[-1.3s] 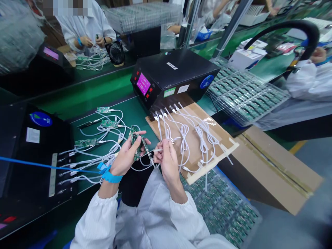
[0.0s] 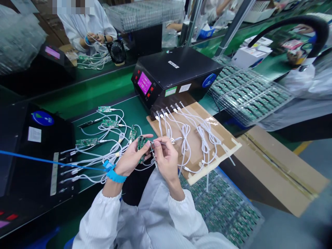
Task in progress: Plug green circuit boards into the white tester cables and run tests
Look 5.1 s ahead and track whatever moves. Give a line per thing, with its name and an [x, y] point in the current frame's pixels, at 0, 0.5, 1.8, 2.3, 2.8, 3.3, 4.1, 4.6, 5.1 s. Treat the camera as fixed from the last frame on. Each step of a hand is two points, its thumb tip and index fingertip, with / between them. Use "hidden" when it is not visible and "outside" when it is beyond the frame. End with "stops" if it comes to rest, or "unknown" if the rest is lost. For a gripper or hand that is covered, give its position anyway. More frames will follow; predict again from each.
green circuit board: [153, 153] [153, 153] [146, 138] [141, 138] stops
green circuit board: [141, 145] [142, 144] [129, 147] [139, 153] [152, 154] [160, 147] [162, 145] [163, 145] [171, 151]
thin white stick: [167, 141] [167, 141] hidden [181, 169] [181, 164] [188, 171] [192, 170] [193, 170] [207, 155]
white tester cable: [144, 168] [143, 168] [139, 169] [135, 166] stops
white tester cable: [169, 129] [169, 129] [169, 129] [168, 138] [169, 136] [172, 132] [188, 139] stops
left hand: [152, 141]/[153, 137] [152, 138]/[153, 136] [133, 138]/[133, 133] [142, 142]/[142, 139] [154, 147]/[152, 140] [164, 141]/[155, 136] [162, 141]/[154, 135] [164, 144]/[157, 136] [172, 150]/[164, 143]
right hand: [156, 142]/[153, 142] [156, 142]/[152, 139] [147, 151]/[147, 155] [187, 168]/[175, 163] [190, 164]/[181, 161] [178, 163]/[174, 160] [180, 160]/[176, 159] [181, 160]/[177, 159] [200, 153]/[200, 148]

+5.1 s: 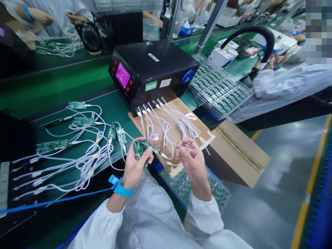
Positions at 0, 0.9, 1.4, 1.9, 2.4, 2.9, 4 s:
green circuit board: [152, 147] [157, 154] [159, 154] [155, 151] [152, 152] [153, 154] hidden
green circuit board: [140, 148] [146, 152] [145, 151] [144, 150] [141, 156] [139, 162] [156, 158]
thin white stick: [186, 148] hidden hidden hidden hidden hidden [193, 173]
white tester cable: [165, 135] [165, 129] [165, 128] [165, 128] [166, 132] [168, 132] [170, 131]
left hand: [153, 147]/[145, 140] [153, 148]/[154, 145] [154, 146]/[152, 144] [154, 146]/[151, 143] [145, 146]/[146, 144] [144, 151]/[143, 150] [151, 148]/[150, 145]
right hand: [179, 147]/[180, 142] [157, 147]/[153, 148] [158, 146]/[155, 146] [155, 145]/[151, 147] [165, 162]/[163, 159] [170, 163]/[165, 158] [190, 168]/[183, 167]

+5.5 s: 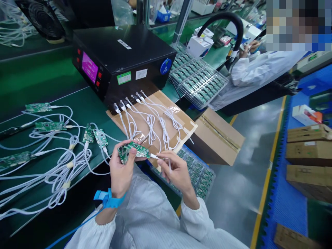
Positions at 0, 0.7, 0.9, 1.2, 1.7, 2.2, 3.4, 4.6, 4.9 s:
green circuit board: [139, 150] [150, 151] [152, 155] [153, 154] [156, 157] [158, 163] [159, 159] stops
green circuit board: [124, 155] [141, 158] [142, 157] [142, 157] [144, 155] [142, 160] [147, 149] [160, 140] [161, 140]
thin white stick: [170, 165] hidden hidden hidden hidden [168, 155] hidden hidden hidden
white tester cable: [165, 131] [163, 126] [163, 127] [163, 126] [163, 127] [164, 132] [168, 131] [172, 128] [172, 128]
left hand: [135, 146]/[130, 142] [147, 148]/[148, 146] [149, 149]/[149, 146] [151, 149]/[149, 146] [154, 151]/[151, 147] [153, 156]/[151, 152] [152, 149]/[151, 139] [158, 140]/[154, 132] [161, 141]/[156, 133]
right hand: [160, 159]/[157, 156] [157, 148]/[152, 146] [156, 147]/[152, 148] [157, 148]/[153, 149] [156, 150]/[153, 152] [169, 165]/[168, 155] [174, 158]/[173, 151] [177, 146]/[170, 141] [177, 146]/[169, 140]

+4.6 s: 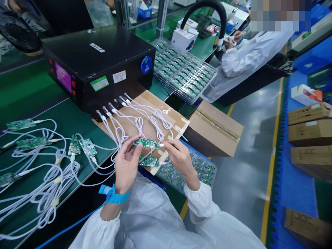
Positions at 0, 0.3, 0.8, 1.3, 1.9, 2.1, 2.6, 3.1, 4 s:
green circuit board: [147, 143] [147, 144] [146, 143] [152, 142] [154, 138] [155, 139] [158, 139] [159, 139] [165, 147]
thin white stick: hidden hidden [180, 135] [177, 119] hidden hidden hidden hidden hidden
white tester cable: [166, 124] [166, 124] [166, 124] [167, 123] [158, 117] [158, 117] [158, 117] [158, 118] [165, 126]
left hand: [142, 145]/[138, 136] [145, 146]/[140, 137] [143, 145]/[140, 139] [149, 142]/[147, 136] [151, 136]/[151, 133] [152, 136]/[151, 134] [156, 135]/[153, 134] [158, 135]/[154, 134] [117, 129]/[121, 125]
right hand: [166, 147]/[158, 143] [166, 147]/[157, 142] [175, 143]/[177, 136] [186, 119]/[183, 119] [153, 131]/[153, 129] [153, 132]/[153, 129] [155, 134]/[155, 132] [157, 133]/[154, 133] [173, 150]/[169, 148]

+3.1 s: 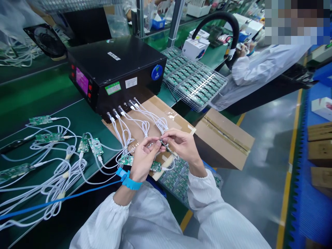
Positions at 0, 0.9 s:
green circuit board: [165, 145] [169, 153]
white tester cable: [165, 124] [172, 131]
left hand: [164, 141]/[160, 139] [127, 131]/[130, 127]
right hand: [163, 139]/[160, 138] [178, 157]/[174, 155]

